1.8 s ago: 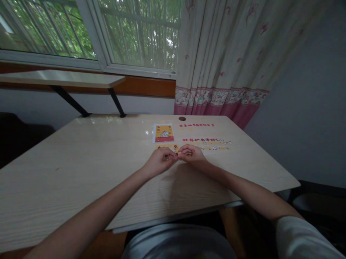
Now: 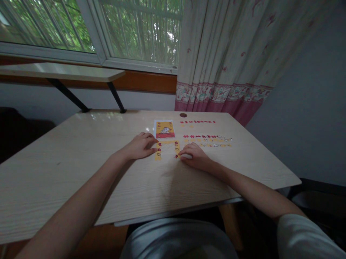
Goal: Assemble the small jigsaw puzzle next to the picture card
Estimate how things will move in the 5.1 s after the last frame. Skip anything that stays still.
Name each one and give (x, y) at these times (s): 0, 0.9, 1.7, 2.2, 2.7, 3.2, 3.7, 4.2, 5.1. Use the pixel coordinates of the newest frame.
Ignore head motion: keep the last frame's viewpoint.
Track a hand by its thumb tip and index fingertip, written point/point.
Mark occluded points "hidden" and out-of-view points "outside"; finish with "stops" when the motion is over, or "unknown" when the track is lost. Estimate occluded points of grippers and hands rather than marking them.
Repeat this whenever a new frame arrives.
left hand: (157, 149)/(158, 143) (158, 150)/(160, 143) (172, 162)/(177, 157) (172, 161)/(177, 158) (172, 161)/(177, 159) (173, 162)/(177, 159) (174, 162)/(178, 159) (156, 150)/(159, 143) (157, 151)/(158, 142)
right hand: (181, 158)/(179, 156) (181, 158)/(181, 159) (181, 158)/(180, 157) (181, 157)/(180, 157) (181, 156)/(179, 154) (181, 157)/(180, 156) (181, 157)/(180, 157) (179, 156)/(177, 149) (179, 154)/(178, 149)

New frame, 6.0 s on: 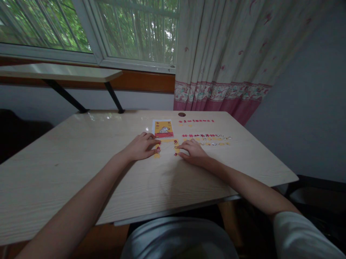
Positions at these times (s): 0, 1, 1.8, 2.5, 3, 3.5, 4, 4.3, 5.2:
yellow puzzle piece: (190, 126) (192, 125) (176, 145) (175, 147) (180, 150) (179, 157) stops
left hand: (160, 150)/(160, 143) (157, 150)/(156, 142) (173, 150)/(174, 153) (176, 148)/(174, 152) (155, 149)/(156, 140) (156, 154)/(157, 142) stops
right hand: (179, 154)/(177, 148) (193, 126)/(191, 125) (178, 148)/(174, 145) (176, 150)/(175, 147) (181, 154)/(182, 150) (181, 160)/(180, 158) stops

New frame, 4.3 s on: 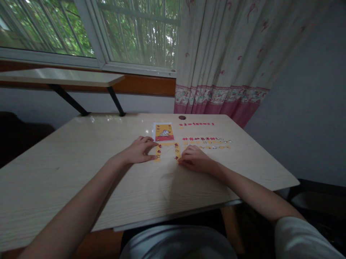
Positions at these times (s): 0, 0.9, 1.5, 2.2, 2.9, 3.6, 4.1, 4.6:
yellow puzzle piece: (183, 129) (183, 129) (183, 129) (183, 130) (174, 141) (170, 147) (172, 148) (158, 164)
left hand: (157, 158)/(158, 145) (157, 157)/(157, 144) (155, 151)/(155, 143) (155, 151)/(156, 144) (164, 149)/(166, 148) (168, 149)/(166, 151) (158, 148)/(159, 145) (155, 155)/(157, 146)
right hand: (181, 163)/(180, 163) (180, 163)/(179, 161) (185, 130)/(183, 130) (184, 133)/(183, 132) (176, 141)/(175, 140) (171, 151)/(171, 146) (172, 149)/(172, 145) (159, 165)/(160, 161)

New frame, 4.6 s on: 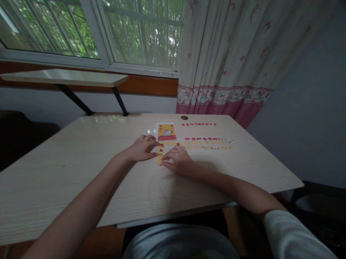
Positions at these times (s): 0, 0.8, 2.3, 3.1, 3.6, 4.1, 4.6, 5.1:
left hand: (158, 154)/(160, 146) (160, 158)/(161, 145) (169, 151)/(170, 145) (161, 158)/(162, 143) stops
right hand: (162, 164)/(162, 160) (162, 164)/(163, 160) (174, 152)/(172, 143) (179, 157)/(177, 144) stops

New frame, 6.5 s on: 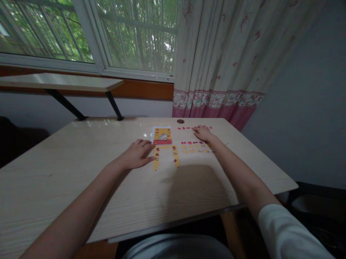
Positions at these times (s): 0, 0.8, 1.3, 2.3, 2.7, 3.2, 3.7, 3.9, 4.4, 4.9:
red puzzle piece: (192, 129) (193, 135) (193, 135) (193, 135) (193, 135) (193, 135) (190, 135) (190, 135) (190, 135) (173, 142)
red puzzle piece: (211, 128) (211, 128) (205, 131) (197, 135) stops
left hand: (155, 158)/(155, 147) (155, 156)/(155, 147) (154, 155)/(155, 147) (155, 155)/(155, 148) (155, 156)/(155, 148) (156, 155)/(156, 148) (156, 154)/(157, 148) (156, 154)/(157, 149) (156, 155)/(157, 149) (160, 150)/(162, 148)
right hand: (194, 133)/(192, 130) (193, 137)/(194, 139) unknown

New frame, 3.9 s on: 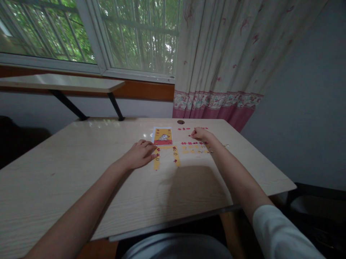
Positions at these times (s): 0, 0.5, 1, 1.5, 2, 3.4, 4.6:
red puzzle piece: (190, 136) (190, 136) (174, 142) (164, 148) (164, 150) (168, 165) (168, 165)
red puzzle piece: (196, 136) (196, 136) (196, 136) (194, 136) (193, 136) (191, 135) (184, 170)
left hand: (157, 154)/(157, 149) (157, 155)/(158, 149) (161, 150)/(162, 148) (163, 148)/(162, 150) (161, 150)/(161, 152) (155, 147)/(156, 149) (149, 160)/(149, 161)
right hand: (192, 138)/(193, 138) (192, 138)/(192, 138) (175, 141)/(176, 141) (176, 141)/(178, 142) (194, 138)/(195, 140) (191, 137)/(189, 136) (187, 170)/(184, 171)

